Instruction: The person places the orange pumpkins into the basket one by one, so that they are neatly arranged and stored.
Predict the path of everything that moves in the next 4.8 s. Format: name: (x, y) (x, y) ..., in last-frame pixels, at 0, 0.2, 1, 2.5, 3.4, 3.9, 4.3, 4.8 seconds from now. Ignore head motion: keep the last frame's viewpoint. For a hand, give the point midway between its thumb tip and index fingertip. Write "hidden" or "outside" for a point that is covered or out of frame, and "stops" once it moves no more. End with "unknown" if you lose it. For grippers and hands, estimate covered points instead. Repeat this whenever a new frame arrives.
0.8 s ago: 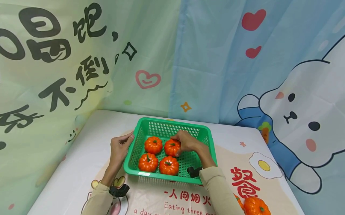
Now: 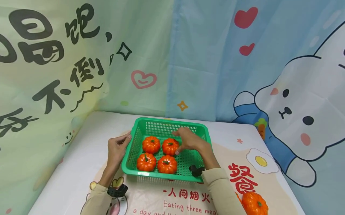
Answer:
small orange pumpkin: hidden hidden (230, 201) (231, 201) (232, 199) (234, 193) (234, 187) (233, 181)
right hand: (177, 143) (180, 140) (215, 155) (229, 195) (230, 195) (232, 189) (233, 184) (231, 179)

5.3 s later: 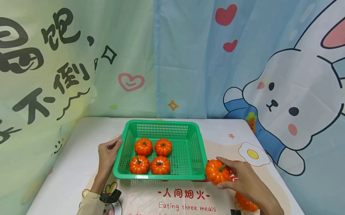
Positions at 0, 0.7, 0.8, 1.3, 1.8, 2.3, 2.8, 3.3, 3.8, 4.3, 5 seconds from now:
small orange pumpkin: (218, 172) (206, 165) (204, 164) (197, 161) (192, 161) (189, 160) (188, 160) (185, 161) (184, 163) (183, 164) (182, 165)
right hand: (218, 170) (206, 162) (205, 161) (198, 158) (193, 158) (191, 157) (188, 157) (186, 158) (186, 161) stops

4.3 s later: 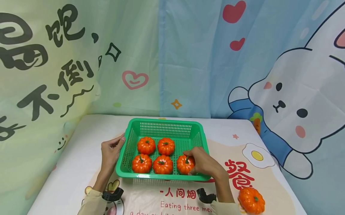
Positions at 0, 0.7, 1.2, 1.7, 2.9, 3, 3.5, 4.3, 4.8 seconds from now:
right hand: (189, 162) (188, 163) (190, 162) (190, 162) (229, 162) (232, 165) (246, 180) (250, 195) (249, 196)

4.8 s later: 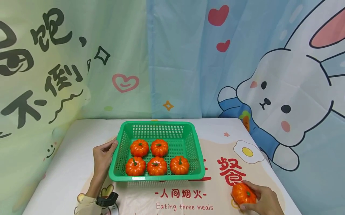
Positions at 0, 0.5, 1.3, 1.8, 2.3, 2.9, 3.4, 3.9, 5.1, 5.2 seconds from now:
small orange pumpkin: (244, 195) (242, 192) (237, 181) (230, 172) (223, 166) (214, 157) (198, 149) (187, 145) (178, 144) (178, 144)
right hand: (242, 191) (240, 187) (235, 177) (228, 169) (222, 165) (212, 155) (199, 148) (187, 144) (179, 143) (180, 143)

